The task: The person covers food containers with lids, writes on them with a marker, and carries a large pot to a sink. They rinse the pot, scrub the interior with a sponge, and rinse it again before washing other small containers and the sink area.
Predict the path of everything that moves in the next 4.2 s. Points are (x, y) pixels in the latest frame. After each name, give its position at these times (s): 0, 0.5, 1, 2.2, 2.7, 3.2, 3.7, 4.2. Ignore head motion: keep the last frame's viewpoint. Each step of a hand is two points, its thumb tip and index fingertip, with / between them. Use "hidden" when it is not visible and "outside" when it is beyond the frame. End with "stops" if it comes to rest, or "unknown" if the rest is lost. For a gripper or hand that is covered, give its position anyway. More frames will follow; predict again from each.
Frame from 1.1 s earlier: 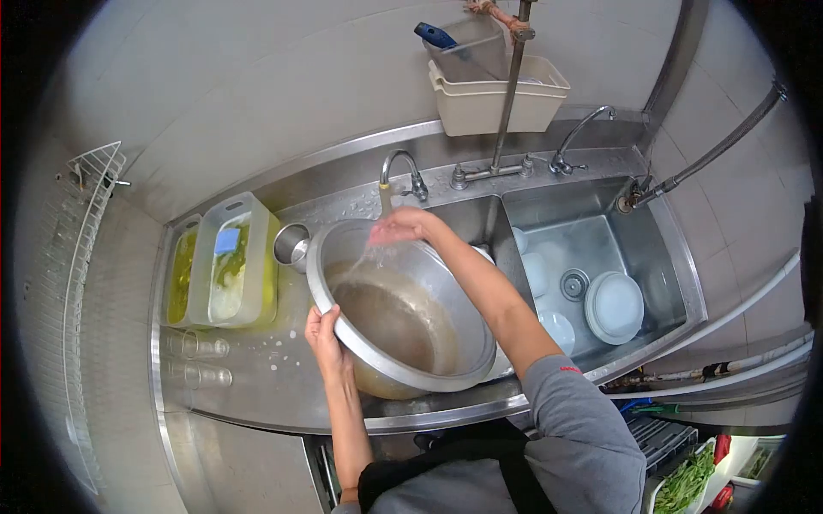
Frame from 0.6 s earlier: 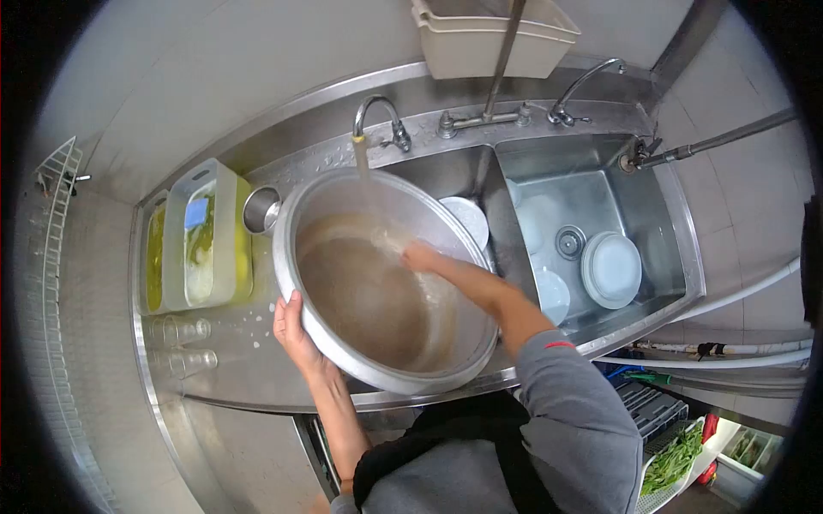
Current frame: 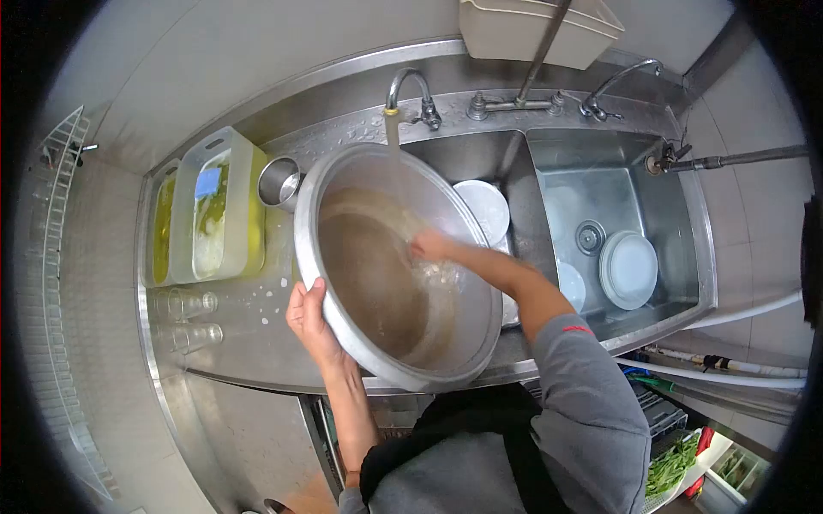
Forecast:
large metal pot: (393, 267) (408, 270) (406, 269) (401, 338) (331, 336) (302, 296) (310, 298) (353, 309)
chrome faucet lever: (415, 121) (415, 121) (421, 118) hidden (442, 135) stops
left hand: (319, 278)/(325, 286) (344, 273)/(346, 298) (335, 275)/(339, 285) (256, 338)/(280, 315) (164, 360)/(185, 334) (146, 300)/(140, 278) (175, 346)/(198, 357) (357, 465)/(311, 443)
right hand: (413, 253)/(414, 251) (349, 257)/(327, 290) (421, 142)/(433, 126) (548, 259)/(529, 252) (473, 258)/(460, 264) (427, 262)/(417, 262) (409, 293)/(396, 293) (400, 316)/(392, 315)

